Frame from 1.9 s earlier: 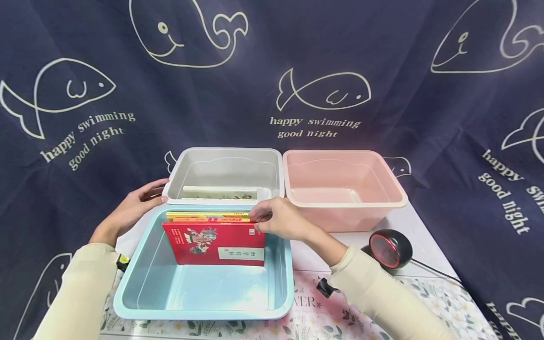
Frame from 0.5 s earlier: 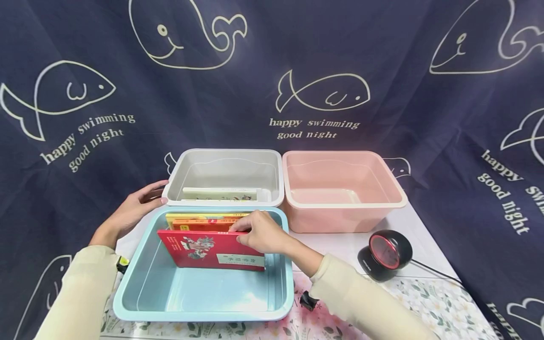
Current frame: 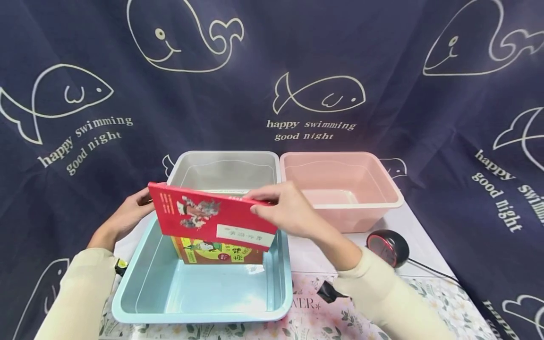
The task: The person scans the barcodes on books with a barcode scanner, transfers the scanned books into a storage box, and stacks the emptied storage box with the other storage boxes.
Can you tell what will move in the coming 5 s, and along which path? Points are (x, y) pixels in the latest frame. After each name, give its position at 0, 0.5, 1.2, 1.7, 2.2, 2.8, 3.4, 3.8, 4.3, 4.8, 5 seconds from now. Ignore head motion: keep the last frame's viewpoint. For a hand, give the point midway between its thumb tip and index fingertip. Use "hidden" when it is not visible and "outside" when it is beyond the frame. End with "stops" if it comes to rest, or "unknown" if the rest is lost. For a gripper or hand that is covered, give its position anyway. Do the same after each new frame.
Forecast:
red book: (214, 217) (289, 201) (392, 292) hidden hidden (348, 194) (274, 147) (241, 149) (224, 165) (214, 182) (213, 191)
right hand: (252, 206) (343, 197) (438, 296) unknown

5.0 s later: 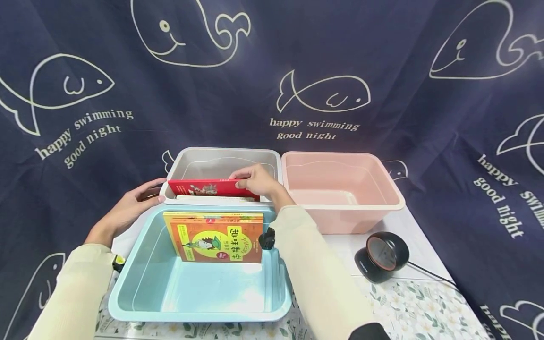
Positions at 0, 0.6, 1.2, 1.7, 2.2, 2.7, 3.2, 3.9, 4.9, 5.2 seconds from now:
orange book with yellow circle: (218, 241) (218, 241) (218, 241) (218, 241) (217, 245) (216, 247) (216, 249) (225, 213) (353, 245) (388, 290)
right hand: (237, 183) (238, 196) (247, 198) (254, 224) (246, 228) (237, 231) (236, 231) (260, 196) (398, 239) (435, 290)

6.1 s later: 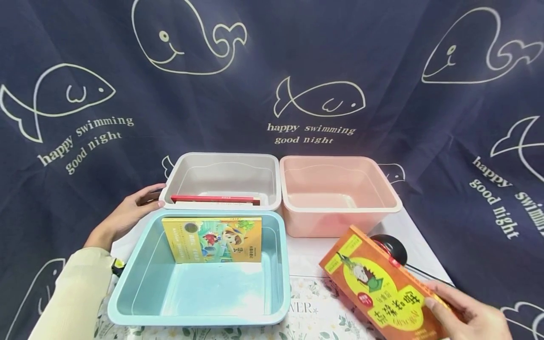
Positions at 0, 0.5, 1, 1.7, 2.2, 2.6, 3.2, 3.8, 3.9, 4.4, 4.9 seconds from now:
orange book with yellow circle: (387, 291) (345, 216) (310, 171) (263, 151) (236, 164) (223, 174) (233, 152) (213, 179) (212, 182) (210, 191) (213, 193)
right hand: (429, 292) (392, 212) (349, 161) (296, 137) (259, 143) (248, 152) (256, 134) (237, 166) (234, 172) (235, 190) (239, 194)

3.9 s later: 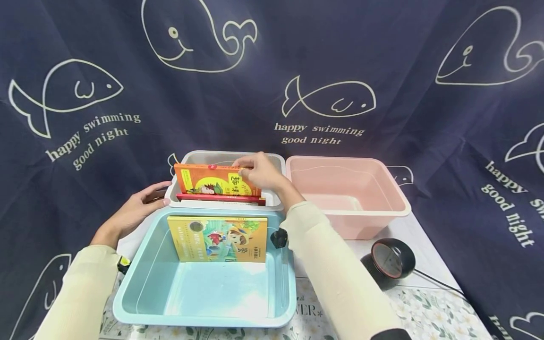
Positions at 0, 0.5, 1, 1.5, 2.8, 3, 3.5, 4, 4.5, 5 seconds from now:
orange book with yellow circle: (218, 181) (216, 190) (220, 192) (225, 194) stops
yellow illustrated book: (219, 239) (219, 239) (219, 239) (219, 239) (219, 240) (219, 241) (217, 244) (217, 245) (216, 240) (229, 198)
right hand: (241, 171) (241, 190) (245, 193) (246, 191) (262, 221) (261, 220) (250, 226) (240, 235) (244, 225) (271, 187)

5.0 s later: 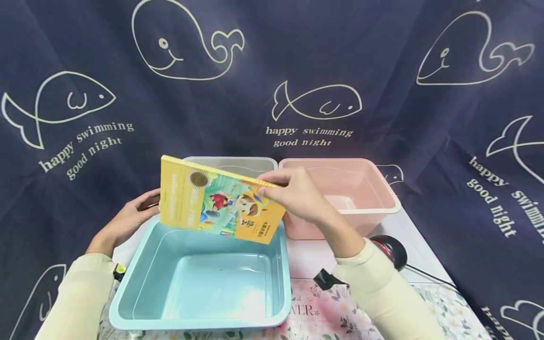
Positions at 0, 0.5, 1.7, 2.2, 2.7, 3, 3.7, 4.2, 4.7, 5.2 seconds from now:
yellow illustrated book: (221, 200) (279, 172) hidden hidden hidden (366, 238) (293, 167) (246, 155) (225, 160) (216, 180)
right hand: (262, 189) (326, 165) unknown

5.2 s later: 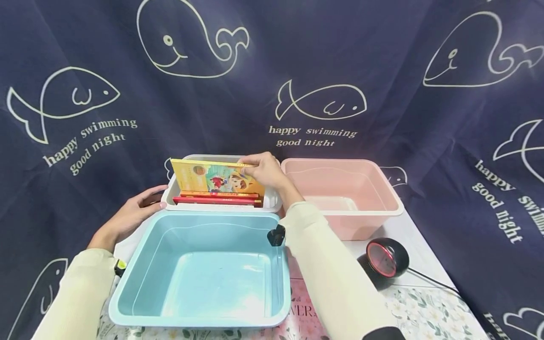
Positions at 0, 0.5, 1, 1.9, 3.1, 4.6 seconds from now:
yellow illustrated book: (218, 178) (213, 188) (213, 190) stops
light blue storage box: (205, 269) (205, 269) (205, 269) (205, 269) (207, 268) (254, 259)
left hand: (169, 195) (170, 195) (169, 195) (139, 218) (131, 277) (154, 266)
right hand: (243, 168) (238, 189) (238, 194) (253, 198) (292, 282) (365, 268)

